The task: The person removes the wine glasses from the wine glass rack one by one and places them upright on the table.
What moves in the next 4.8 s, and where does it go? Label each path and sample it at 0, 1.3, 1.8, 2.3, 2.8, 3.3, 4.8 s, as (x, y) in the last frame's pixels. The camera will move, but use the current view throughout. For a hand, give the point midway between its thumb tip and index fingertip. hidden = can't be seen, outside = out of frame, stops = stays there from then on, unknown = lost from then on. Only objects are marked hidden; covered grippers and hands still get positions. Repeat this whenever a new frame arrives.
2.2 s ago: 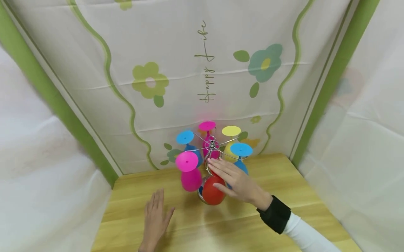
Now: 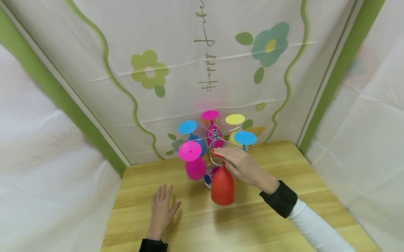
red plastic wine glass: (222, 182) (220, 183) (221, 183) (221, 183) (217, 182) (215, 180) (211, 184)
right hand: (218, 159) (222, 163) (222, 167) (222, 170) (219, 171) (212, 172) (212, 162)

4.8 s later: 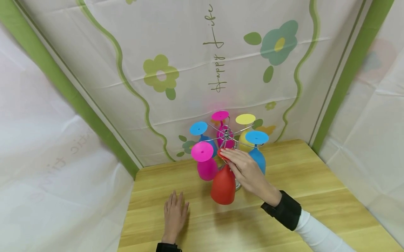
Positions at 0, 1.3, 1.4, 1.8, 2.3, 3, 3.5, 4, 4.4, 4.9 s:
red plastic wine glass: (223, 182) (223, 181) (223, 181) (228, 182) (232, 185) (237, 193) (237, 198) (232, 209) (228, 208) (220, 205)
left hand: (184, 200) (183, 202) (184, 202) (185, 202) (186, 202) (187, 203) (189, 204) (190, 204) (196, 205) (209, 206)
right hand: (224, 161) (226, 155) (227, 155) (233, 155) (237, 159) (251, 164) (253, 171) (248, 185) (245, 195) (236, 204)

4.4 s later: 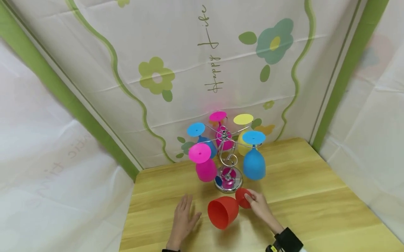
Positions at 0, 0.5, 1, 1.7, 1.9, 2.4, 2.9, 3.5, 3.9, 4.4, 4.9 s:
red plastic wine glass: (227, 209) (219, 206) (215, 210) (215, 213) (213, 210) (189, 196) (163, 181) (154, 175) (152, 175) (153, 178) (154, 178)
left hand: (195, 206) (208, 208) (213, 207) (215, 211) (213, 207) (190, 193) (161, 177) (151, 171) (150, 171) (150, 175) (152, 176)
right hand: (244, 195) (236, 205) (230, 214) (227, 221) (229, 220) (241, 215) (250, 211) (252, 212) (251, 212) (254, 212) (264, 206)

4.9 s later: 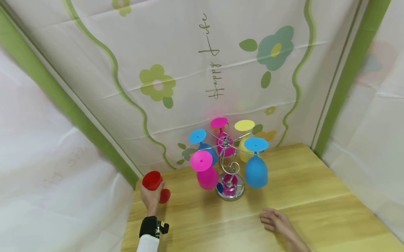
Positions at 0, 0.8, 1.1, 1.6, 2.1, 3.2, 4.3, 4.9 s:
blue plastic wine glass: (256, 167) (256, 167) (256, 167) (256, 170) (259, 171) (256, 173) (260, 176) (260, 177)
right hand: (266, 213) (291, 152) (272, 141) (256, 151) (258, 152) (260, 154) (257, 154) (257, 156)

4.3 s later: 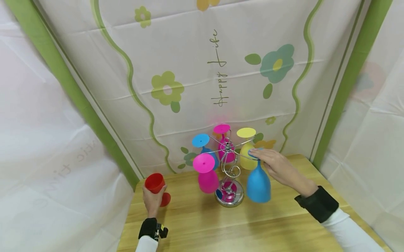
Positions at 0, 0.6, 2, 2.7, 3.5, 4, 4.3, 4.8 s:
right hand: (257, 158) (257, 160) (250, 155) (248, 152) (253, 150) (261, 151) (263, 152) (268, 155)

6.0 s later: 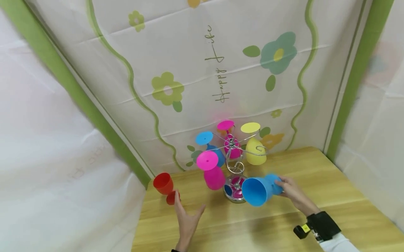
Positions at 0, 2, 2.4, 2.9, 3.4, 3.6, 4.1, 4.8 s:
blue plastic wine glass: (261, 190) (233, 214) (231, 213) (229, 212) (220, 210) (213, 208) (190, 207) (167, 202)
left hand: (190, 199) (235, 212) (233, 211) (231, 211) (221, 209) (213, 207) (190, 205) (164, 201)
right hand: (276, 181) (241, 218) (240, 218) (241, 219) (244, 216) (246, 215) (250, 215) (251, 217)

